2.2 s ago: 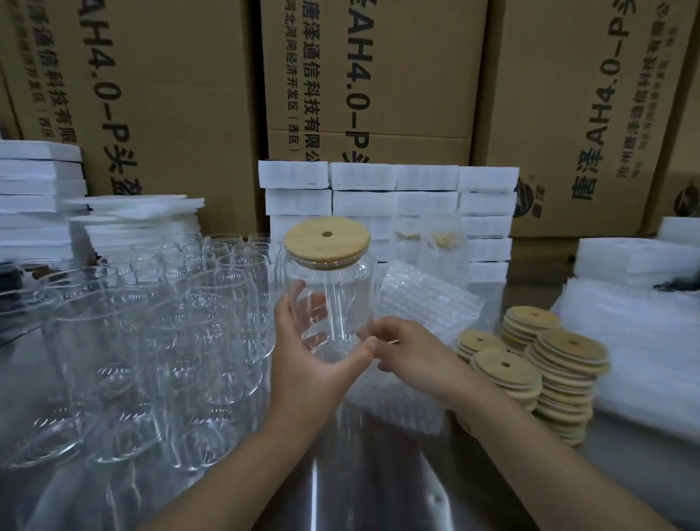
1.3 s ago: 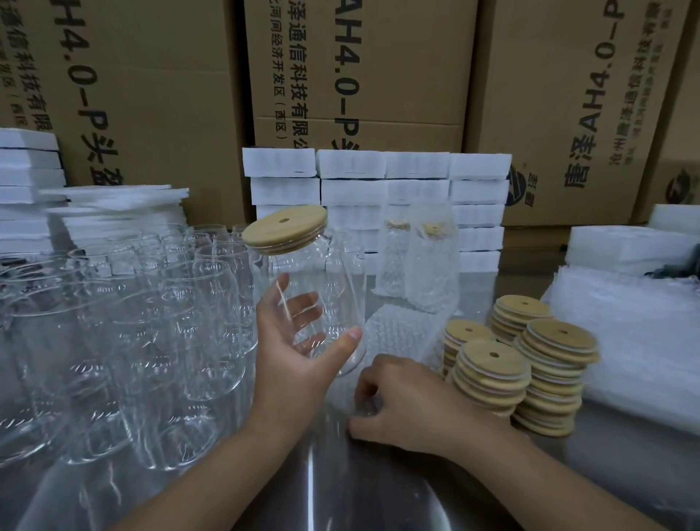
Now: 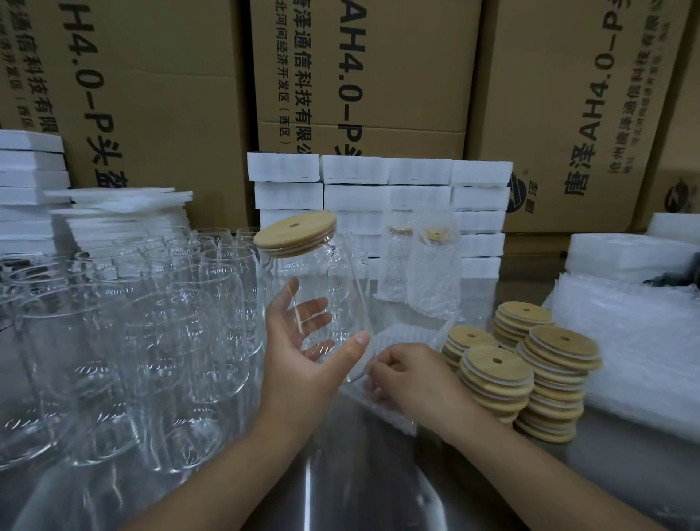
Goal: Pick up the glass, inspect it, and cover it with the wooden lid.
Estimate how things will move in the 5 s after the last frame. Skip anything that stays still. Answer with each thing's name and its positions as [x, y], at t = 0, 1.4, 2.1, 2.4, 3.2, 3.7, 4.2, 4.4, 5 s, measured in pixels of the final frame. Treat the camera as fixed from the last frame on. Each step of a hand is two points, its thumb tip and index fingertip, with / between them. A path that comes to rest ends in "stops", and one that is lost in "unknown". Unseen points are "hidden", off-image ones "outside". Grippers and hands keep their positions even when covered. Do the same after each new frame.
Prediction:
glass jar with wooden lid: [313, 296] [361, 311] [390, 317] [409, 304] [400, 311] [396, 311] [338, 324] [331, 329] [395, 340]
bubble wrap pouch: [396, 367] [380, 355] [377, 355] [375, 342] [377, 360] [365, 349] [374, 385] [353, 384] [396, 329]
left hand: [371, 340]/[303, 272] [394, 373]/[339, 284] [389, 369]/[333, 280] [340, 314]/[356, 327] [333, 308]/[330, 286] [399, 384]/[320, 277] [372, 349]/[316, 285] [347, 333]/[304, 278] unknown
right hand: [373, 362]/[371, 383] [384, 331]/[379, 307] [367, 330]/[388, 292] [388, 311]/[405, 283] [370, 329]/[400, 289] [375, 318]/[393, 290] [356, 349]/[377, 277] [323, 412]/[351, 298] [367, 336]/[409, 275]

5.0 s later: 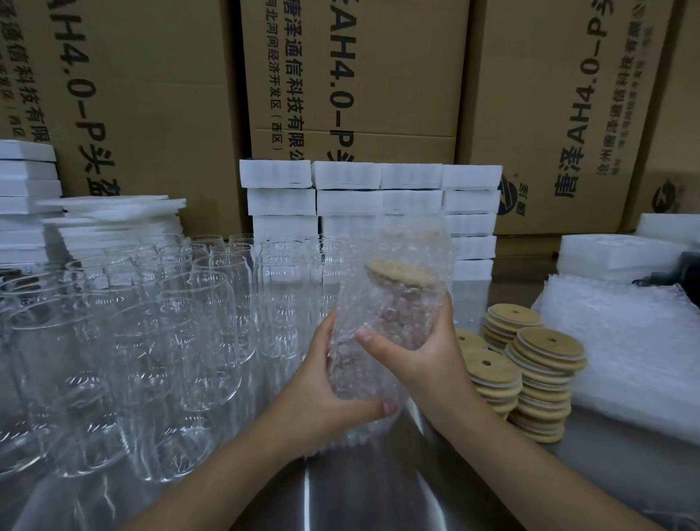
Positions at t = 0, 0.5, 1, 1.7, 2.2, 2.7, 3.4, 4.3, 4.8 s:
glass jar with wooden lid: [383, 345] [380, 346] [400, 237] [384, 275] stops
bubble wrap pouch: [383, 334] [380, 329] [397, 229] [388, 270] stops
clear drinking glass: hidden hidden hidden [327, 307] [327, 307] [327, 307] [349, 328] [351, 347] [354, 355]
right hand: [355, 341]/[397, 280] [350, 346]/[405, 265] [371, 212]/[441, 181] [370, 263]/[395, 247] [382, 240]/[382, 203] [325, 279]/[344, 278] [347, 335]/[366, 316] [306, 381]/[354, 311] [322, 354]/[372, 320]

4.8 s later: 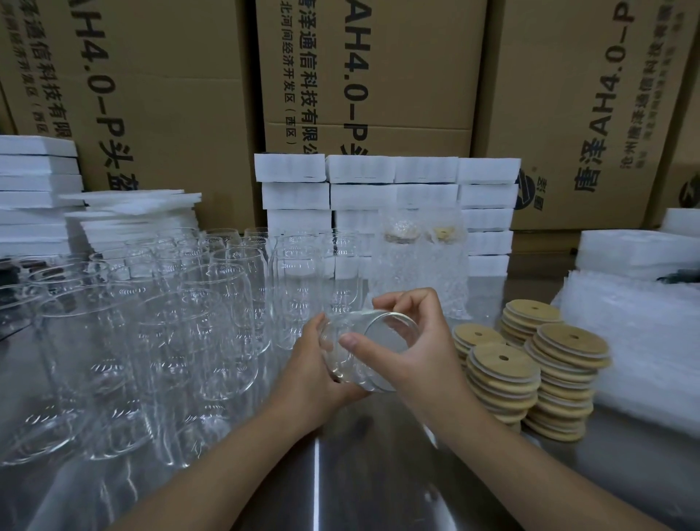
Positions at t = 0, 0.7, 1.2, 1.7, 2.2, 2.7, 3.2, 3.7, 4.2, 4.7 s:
clear drinking glass: [370, 348] [367, 347] [368, 327] [353, 323] [352, 322] [366, 317] [359, 333] [347, 331] [348, 332] [359, 327]
left hand: [378, 390]/[322, 306] [377, 388]/[323, 307] [381, 386]/[331, 319] [368, 373]/[329, 323] [368, 369]/[321, 321] [390, 374]/[343, 306] [383, 333]/[367, 330] [329, 307]/[365, 339] [320, 297]/[372, 338] [319, 297]/[377, 327]
right hand: [340, 346]/[390, 313] [387, 299]/[391, 309] [400, 288]/[385, 284] [394, 299]/[375, 273] [363, 331]/[366, 270] [402, 291]/[378, 265] [401, 291]/[372, 275] [379, 309]/[355, 298] [375, 317]/[354, 300] [380, 312]/[360, 284]

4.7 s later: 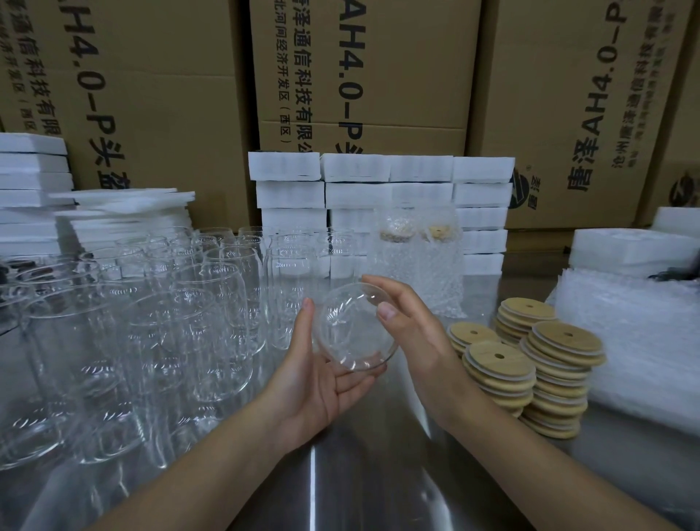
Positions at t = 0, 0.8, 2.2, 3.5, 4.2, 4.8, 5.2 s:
clear drinking glass: [354, 326] [358, 322] [367, 340] [367, 345] [374, 332] [392, 322] [397, 313]
left hand: [314, 296]/[373, 326] [316, 296]/[376, 330] [334, 311]/[387, 354] [330, 318]/[389, 348] [387, 352]/[357, 305] [379, 329]/[397, 322] [414, 398]/[369, 319]
right hand: [376, 311]/[356, 282] [339, 350]/[360, 277] [364, 312]/[377, 299] [410, 289]/[407, 261] [392, 290]/[395, 250] [416, 282]/[416, 252] [433, 283]/[438, 259]

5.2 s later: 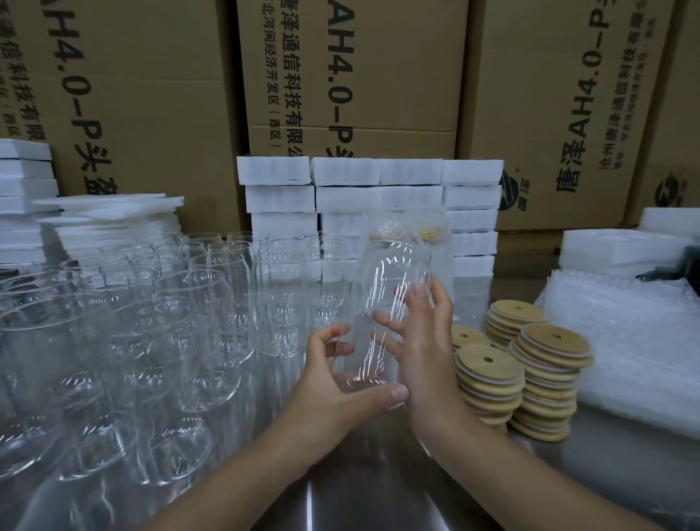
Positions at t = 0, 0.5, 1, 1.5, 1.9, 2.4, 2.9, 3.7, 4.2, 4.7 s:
clear drinking glass: [385, 317] [390, 318] [390, 319] [387, 322] [399, 317] [375, 325] [344, 326] [346, 327] [385, 349] [382, 355]
round wooden lid: [489, 361] [489, 361] [489, 361] [489, 361] [489, 361] [489, 361] [489, 361] [450, 314] [440, 245] [397, 282]
left hand: [401, 405]/[357, 324] [380, 367]/[356, 292] [362, 342]/[362, 298] [390, 368]/[362, 310] [406, 393]/[366, 326] [374, 359]/[369, 327] [369, 364]/[347, 327] [373, 367]/[347, 324] [397, 417]/[369, 339] [398, 413]/[371, 343]
right hand: [420, 287]/[426, 263] [421, 283]/[416, 261] [423, 282]/[388, 283] [416, 286]/[384, 296] [430, 286]/[430, 286] [370, 292]/[397, 259] [406, 365]/[422, 306] [418, 310]/[424, 261] [447, 235]/[459, 246] [404, 275]/[394, 259]

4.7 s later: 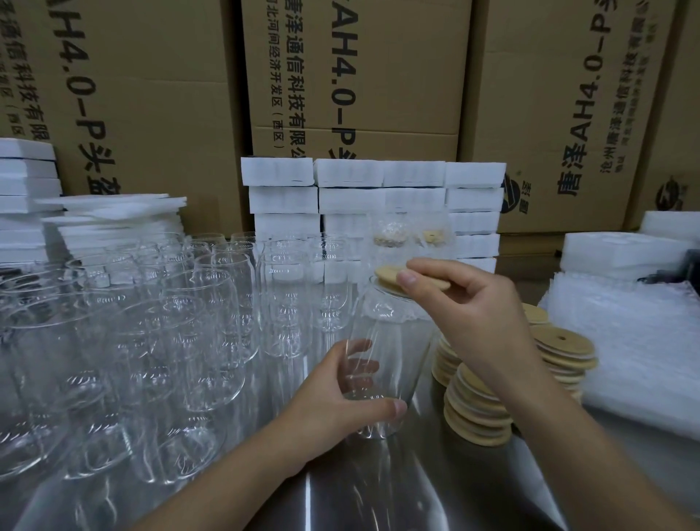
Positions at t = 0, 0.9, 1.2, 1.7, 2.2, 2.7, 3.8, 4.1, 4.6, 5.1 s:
clear drinking glass: [387, 356] [384, 357] [382, 357] [380, 357] [359, 324] [329, 304] [327, 307] [325, 308] [326, 307] [341, 312]
round wooden lid: [411, 281] [403, 286] [395, 282] [389, 276] [355, 244] [320, 230] [314, 230] [311, 229] [309, 225] [346, 235]
bubble wrap pouch: hidden hidden hidden [615, 327] [454, 327] [375, 381] [380, 366] [381, 366] [374, 361] [381, 368]
left hand: [404, 413]/[376, 344] [402, 409]/[376, 341] [396, 406]/[374, 340] [400, 403]/[375, 340] [381, 369]/[351, 309] [366, 346]/[319, 286] [363, 343]/[319, 291] [362, 343]/[320, 292] [360, 346]/[321, 289] [369, 352]/[325, 293]
right hand: [412, 275]/[401, 259] [391, 291]/[385, 278] [464, 244]/[438, 255] [592, 297]/[614, 296] [423, 264]/[425, 279] [358, 348]/[356, 353] [363, 421]/[362, 402] [366, 374]/[369, 382] [369, 331]/[372, 344] [380, 284]/[360, 301]

